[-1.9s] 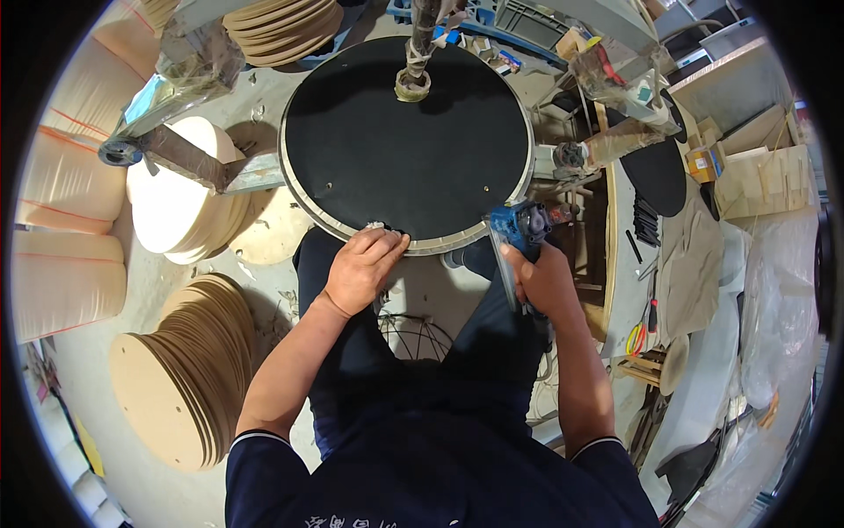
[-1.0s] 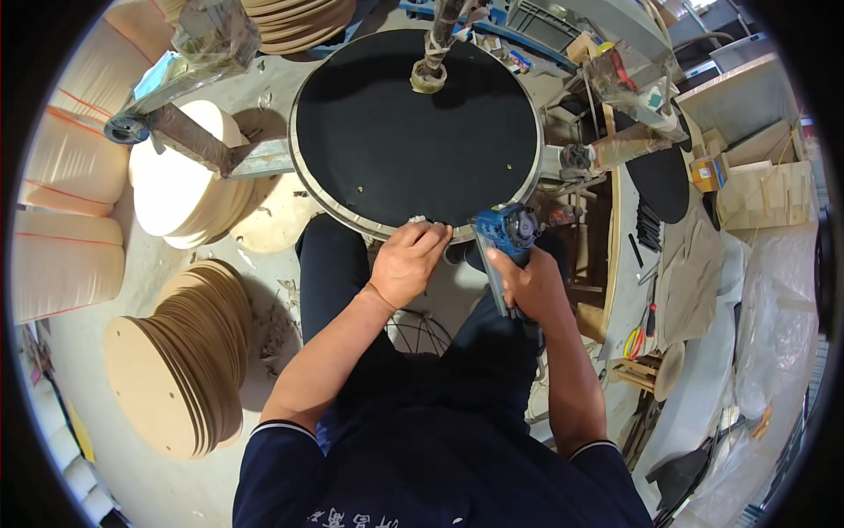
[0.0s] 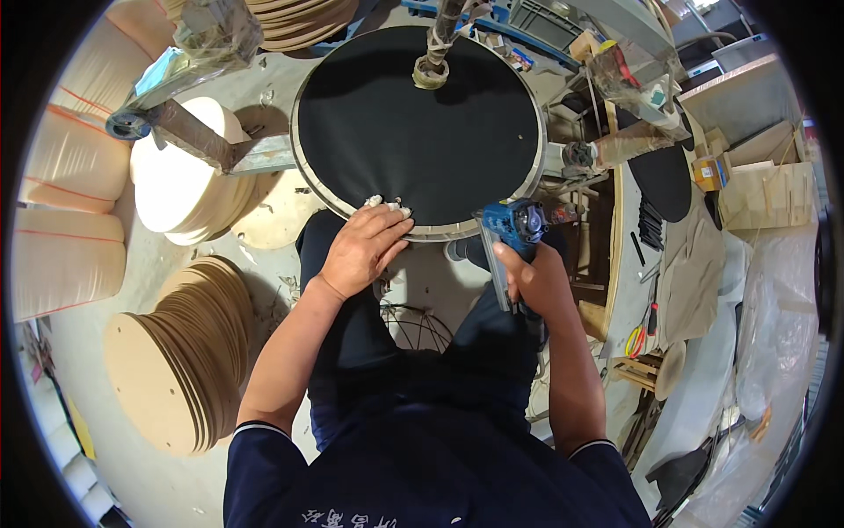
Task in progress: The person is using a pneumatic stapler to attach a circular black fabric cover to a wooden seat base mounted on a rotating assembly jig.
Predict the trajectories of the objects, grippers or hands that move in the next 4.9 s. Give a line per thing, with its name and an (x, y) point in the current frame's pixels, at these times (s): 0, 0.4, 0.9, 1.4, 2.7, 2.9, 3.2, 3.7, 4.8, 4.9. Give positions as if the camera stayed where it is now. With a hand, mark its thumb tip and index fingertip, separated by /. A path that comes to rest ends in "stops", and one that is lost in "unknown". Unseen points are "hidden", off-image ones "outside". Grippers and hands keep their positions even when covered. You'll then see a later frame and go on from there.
blue pneumatic stapler: (510, 235) (508, 237) (499, 236) (533, 245) (505, 262) (503, 262) (527, 249) (528, 233) (496, 238) (503, 238)
left hand: (404, 245)/(410, 222) (413, 247)/(424, 229) (425, 257)/(448, 235) (373, 220)/(379, 193) (394, 231)/(403, 215) (394, 236)/(404, 221) (396, 240)/(406, 224) (393, 246)/(408, 225) (427, 246)/(443, 225) (434, 247)/(447, 225)
right hand: (498, 244)/(511, 271) (494, 247)/(506, 269) (489, 247)/(499, 267) (521, 252)/(530, 281) (492, 276)/(498, 283) (491, 276)/(494, 280) (515, 261)/(517, 278) (519, 237)/(530, 266) (485, 249)/(496, 264) (489, 250)/(499, 264)

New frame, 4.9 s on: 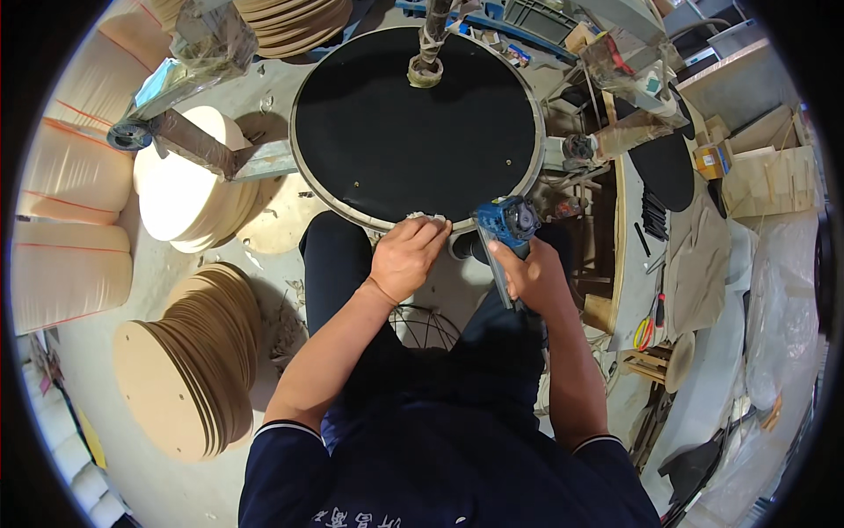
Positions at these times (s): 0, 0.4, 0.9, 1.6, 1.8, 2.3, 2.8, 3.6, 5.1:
blue pneumatic stapler: (505, 234) (497, 234) (530, 238) (524, 241) (525, 234) (516, 234) (504, 236) (538, 242) (540, 237)
left hand: (437, 245)/(450, 223) (448, 252)/(463, 227) (414, 228)/(420, 205) (430, 235)/(440, 220) (430, 240)/(440, 223) (427, 251)/(441, 222) (439, 260)/(454, 230) (385, 227)/(387, 202) (410, 247)/(420, 223)
right hand: (491, 246)/(503, 260) (486, 247)/(497, 263) (515, 245)/(528, 275) (511, 255)/(518, 270) (512, 248)/(520, 267) (503, 243)/(515, 262) (492, 247)/(501, 259) (524, 249)/(532, 276) (526, 244)/(536, 271)

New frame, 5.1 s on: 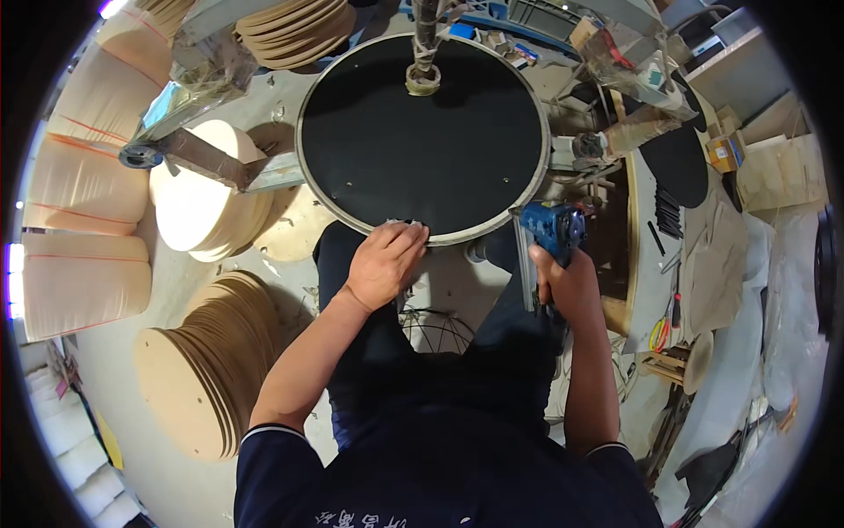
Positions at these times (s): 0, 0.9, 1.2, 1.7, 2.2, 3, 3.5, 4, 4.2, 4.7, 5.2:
blue pneumatic stapler: (547, 240) (531, 232) (522, 234) (511, 239) (529, 242) (539, 249) (540, 237) (539, 229) (535, 230) (515, 237) (513, 239)
left hand: (418, 253)/(428, 229) (417, 256)/(430, 230) (426, 253)/(439, 230) (449, 256)/(459, 231) (459, 258)/(476, 234) (446, 236)/(457, 220) (449, 244)/(460, 227) (442, 255)/(462, 228) (441, 256)/(462, 227) (446, 259)/(465, 228) (456, 262)/(473, 241)
right hand: (533, 247)/(544, 275) (518, 241)/(532, 262) (510, 247)/(522, 262) (499, 254)/(510, 264) (517, 250)/(528, 274) (524, 263)/(533, 277) (526, 252)/(533, 266) (528, 237)/(542, 263) (523, 239)/(539, 262) (503, 252)/(510, 264) (502, 254)/(512, 267)

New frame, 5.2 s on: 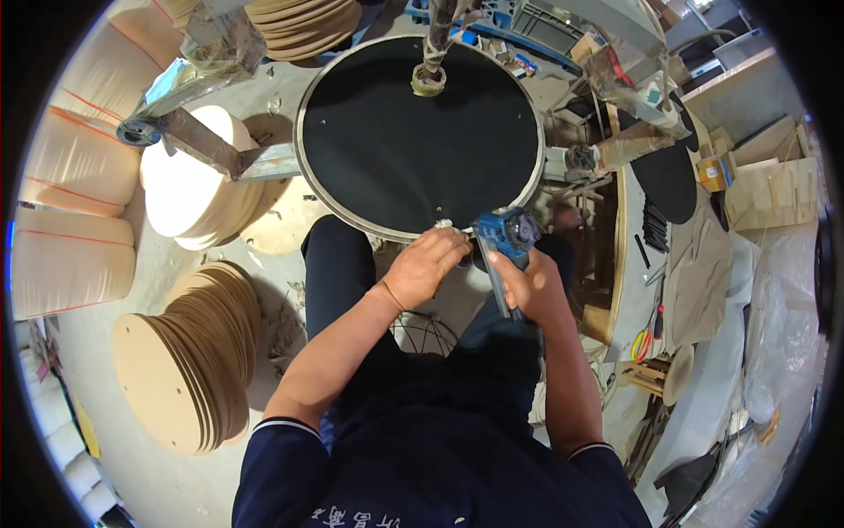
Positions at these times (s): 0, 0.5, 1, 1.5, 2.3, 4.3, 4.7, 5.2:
blue pneumatic stapler: (504, 243) (527, 251) (524, 264) (520, 265) (519, 267) (537, 227) (523, 236) (496, 242)
left hand: (446, 263)/(464, 243) (393, 234)/(387, 197) (416, 236)/(412, 208) (412, 231)/(416, 214) (399, 229)/(403, 217) (410, 258)/(428, 230) (411, 258)/(429, 231) (427, 255)/(441, 230)
right hand: (492, 257)/(501, 271) (511, 263)/(519, 279) (511, 276)/(515, 294) (508, 281)/(509, 288) (505, 281)/(511, 290) (526, 235)/(538, 258) (511, 246)/(523, 264) (488, 255)/(499, 271)

